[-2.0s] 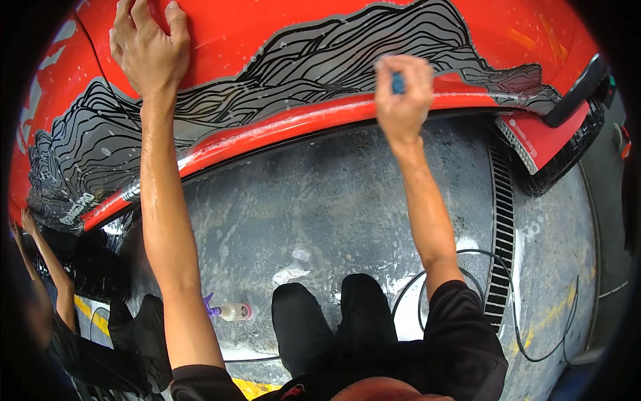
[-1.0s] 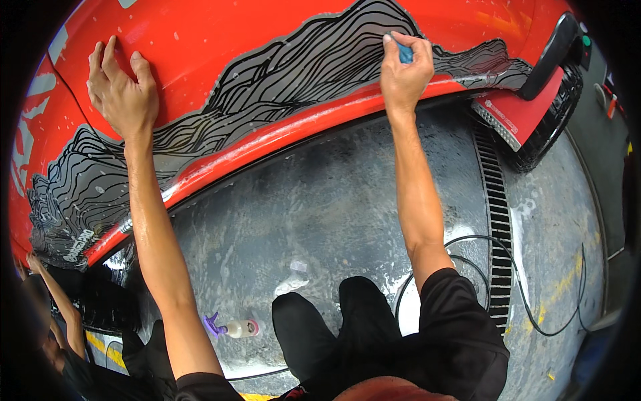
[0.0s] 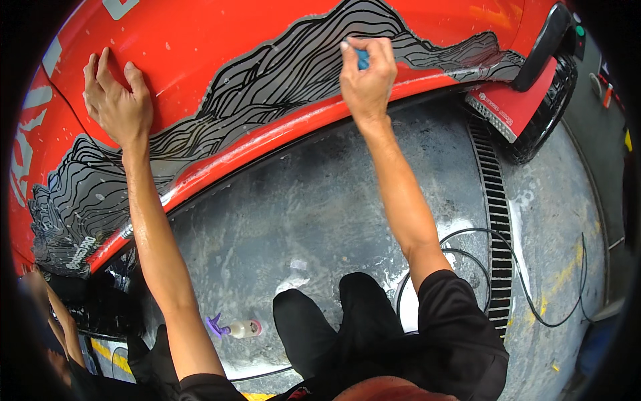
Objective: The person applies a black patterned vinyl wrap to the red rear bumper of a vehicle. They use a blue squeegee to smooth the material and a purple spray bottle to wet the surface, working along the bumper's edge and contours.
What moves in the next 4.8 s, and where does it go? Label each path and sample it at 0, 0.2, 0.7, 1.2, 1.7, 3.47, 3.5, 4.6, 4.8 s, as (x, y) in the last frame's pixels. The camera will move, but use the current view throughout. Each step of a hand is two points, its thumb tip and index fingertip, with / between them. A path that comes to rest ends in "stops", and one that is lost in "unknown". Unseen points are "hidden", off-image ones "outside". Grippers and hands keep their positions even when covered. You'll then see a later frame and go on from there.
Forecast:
small blue clay-like squeegee: (362, 59) (352, 64) (359, 76) (365, 70) (378, 63) (465, 283) (464, 287) (430, 260) (373, 251)
spray bottle with purple trigger: (237, 329) (237, 329) (237, 329) (237, 329) (237, 329) (237, 329) (237, 329) (230, 269) (278, 239)
left hand: (132, 61)/(107, 46) (133, 62)/(108, 47) (132, 63)/(109, 48) (133, 62)/(107, 47) (133, 61)/(108, 48) (230, 350)/(208, 354) (234, 349)/(210, 352) (207, 243)/(212, 243) (237, 184)/(240, 175)
right hand: (353, 42)/(359, 44) (351, 48)/(356, 50) (353, 55)/(357, 55) (361, 51)/(363, 55) (357, 51)/(360, 57) (463, 269)/(461, 273) (461, 269)/(460, 274) (421, 250)/(419, 246) (367, 237)/(353, 225)

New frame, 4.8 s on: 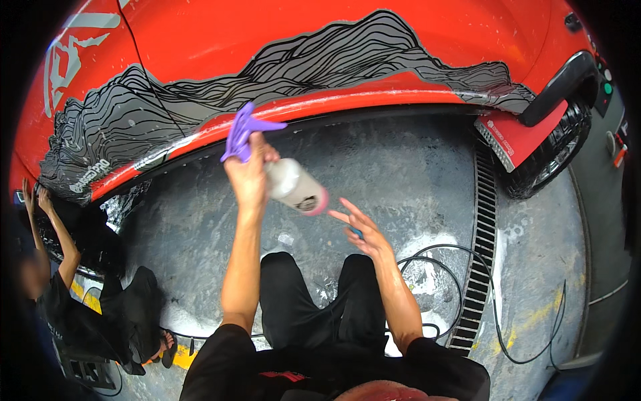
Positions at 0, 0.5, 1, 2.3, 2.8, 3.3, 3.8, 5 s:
small blue clay-like squeegee: (357, 233) (370, 239) (371, 238) (293, 241) (265, 266) (257, 262) (267, 243) (187, 100)
spray bottle with purple trigger: (279, 172) (366, 179) (372, 183) (255, 214) (216, 249) (211, 239) (210, 214) (204, 275)
left hand: (256, 134)/(260, 130) (362, 110)/(362, 98) (350, 109)/(356, 104) (231, 159)/(241, 160) (184, 195)/(197, 195) (196, 186)/(208, 195) (224, 170)/(232, 170) (202, 261)/(199, 259)
right hand: (353, 217)/(343, 206) (383, 214)/(347, 215) (383, 213)/(347, 214) (288, 214)/(265, 236) (253, 238)/(236, 266) (249, 235)/(230, 259) (268, 217)/(244, 230) (177, 107)/(186, 89)

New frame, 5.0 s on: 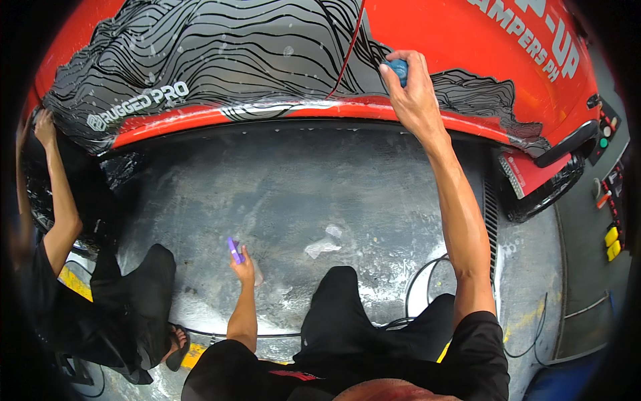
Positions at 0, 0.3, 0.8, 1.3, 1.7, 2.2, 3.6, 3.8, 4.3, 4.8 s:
small blue clay-like squeegee: (397, 71) (367, 48) (374, 62) (371, 74) (366, 56) (368, 60) (373, 36) (372, 37) (393, 52) (391, 41)
left hand: (244, 245)/(238, 243) (247, 255)/(246, 255) stops
right hand: (383, 71)/(394, 61) (359, 51)/(364, 36) (361, 63)/(366, 53) (358, 72)/(369, 58) (355, 61)/(366, 55) (357, 59)/(370, 54) (362, 37)/(373, 33) (362, 38)/(372, 35) (385, 45)/(397, 39) (381, 46)/(386, 33)

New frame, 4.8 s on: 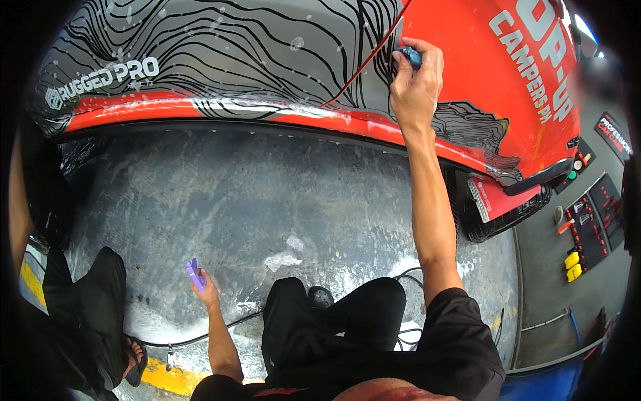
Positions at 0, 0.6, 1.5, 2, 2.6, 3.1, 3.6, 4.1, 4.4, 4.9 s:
small blue clay-like squeegee: (410, 57) (408, 66) (394, 51) (388, 55) (394, 37) (411, 211) (397, 228) (251, 195) (305, 153) (362, 77)
left hand: (202, 269)/(202, 271) (202, 269)/(201, 269) (202, 270)/(200, 270) (202, 270)/(199, 270) (203, 269)/(202, 270) (206, 267)/(202, 267) (214, 294)/(190, 290) (254, 212)/(248, 195) (299, 159)/(291, 138) (368, 77)/(356, 65)
right hand: (397, 59)/(407, 47) (397, 59)/(403, 52) (388, 58)/(388, 45) (383, 55)/(383, 43) (381, 44)/(386, 34) (409, 206)/(408, 199) (398, 223)/(395, 223) (260, 199)/(248, 177) (315, 170)/(319, 138) (384, 141)/(389, 130)

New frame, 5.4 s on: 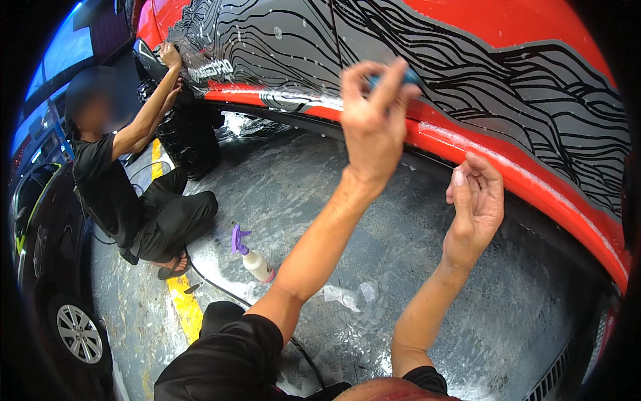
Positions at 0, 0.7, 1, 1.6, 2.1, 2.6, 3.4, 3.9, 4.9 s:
small blue clay-like squeegee: (393, 80) (378, 62) (340, 46) (390, 83) (397, 105) (389, 108) (381, 93) (393, 102) (347, 98)
left hand: (412, 87)/(405, 60) (395, 61)/(382, 46) (377, 54)/(366, 42) (392, 59)/(389, 49) (401, 74)/(398, 65) (391, 90)/(386, 81) (391, 86)/(386, 77) (393, 84)/(389, 77) (361, 86)/(353, 83)
right hand: (458, 174)/(470, 155) (465, 181)/(477, 162) (466, 188)/(478, 168) (475, 174)/(489, 154) (481, 162)/(493, 145) (486, 164)/(499, 147) (482, 164)/(493, 148) (479, 158)/(490, 141) (481, 158)/(493, 140)

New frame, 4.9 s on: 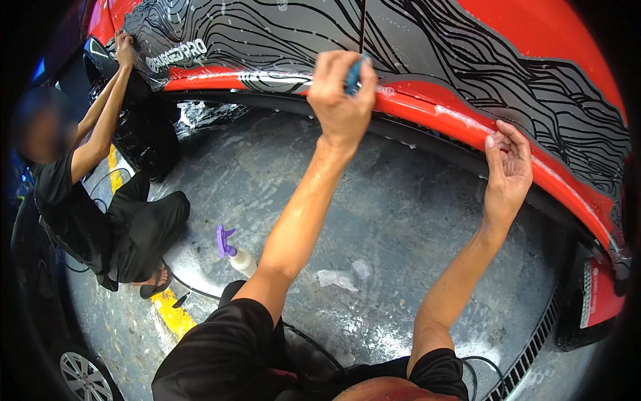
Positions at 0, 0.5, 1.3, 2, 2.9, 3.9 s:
small blue clay-like squeegee: (356, 74) (366, 73) (358, 60) (356, 59) (356, 53) (356, 34)
left hand: (370, 62)/(363, 58) (372, 58)/(365, 53) (366, 48)/(360, 44) (365, 48)/(359, 44) (368, 44)/(361, 40) (370, 32)/(362, 26)
right hand: (488, 136)/(498, 120) (473, 128)/(483, 115) (470, 129)/(481, 113) stops

